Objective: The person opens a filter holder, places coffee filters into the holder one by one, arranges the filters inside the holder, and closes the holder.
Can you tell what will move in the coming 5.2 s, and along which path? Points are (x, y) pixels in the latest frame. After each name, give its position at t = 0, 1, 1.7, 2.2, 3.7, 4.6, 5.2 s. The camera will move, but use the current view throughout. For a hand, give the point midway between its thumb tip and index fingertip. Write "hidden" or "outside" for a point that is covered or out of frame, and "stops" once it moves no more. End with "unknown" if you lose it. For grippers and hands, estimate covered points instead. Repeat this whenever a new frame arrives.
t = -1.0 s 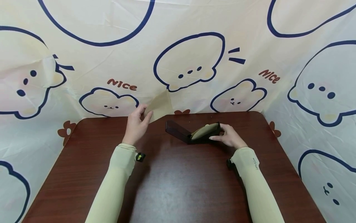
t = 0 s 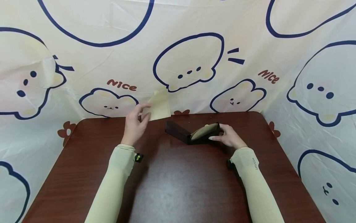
brown paper coffee filter: (158, 106) (153, 109) (153, 107) (154, 109) (164, 106) (194, 113) (205, 121)
left hand: (147, 109) (141, 106) (144, 111) (143, 106) (154, 100) (185, 108) (196, 114)

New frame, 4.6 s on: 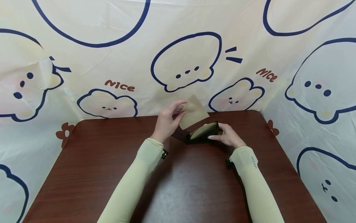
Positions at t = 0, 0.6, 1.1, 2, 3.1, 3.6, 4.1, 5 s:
brown paper coffee filter: (192, 113) (203, 121) (204, 123) (206, 127) stops
left hand: (184, 107) (195, 114) (198, 116) (201, 121) (202, 123) (201, 123) (200, 122) (199, 126)

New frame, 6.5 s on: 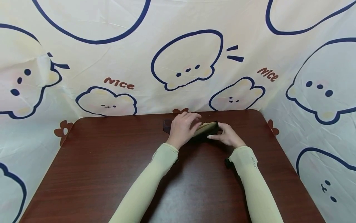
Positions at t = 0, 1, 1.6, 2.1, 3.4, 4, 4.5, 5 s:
left hand: (197, 121) (168, 126) (173, 122) (182, 121) (206, 122) (209, 125) (208, 126) (207, 127)

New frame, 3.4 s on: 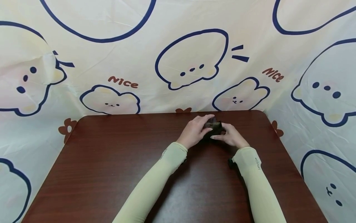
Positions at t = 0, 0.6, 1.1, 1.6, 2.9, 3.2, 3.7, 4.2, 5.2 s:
dark translucent filter holder with hinged lid: (209, 129) (211, 130) (211, 130) (210, 130) (205, 131) (203, 131) (196, 131) (188, 132) (182, 133)
left hand: (210, 122) (212, 125) (211, 127) (210, 127) (196, 133) (194, 133) (187, 134) (179, 136) (175, 138)
right hand: (208, 133) (207, 133) (207, 133) (208, 133) (207, 134) (205, 134) (198, 133) (189, 132) (183, 131)

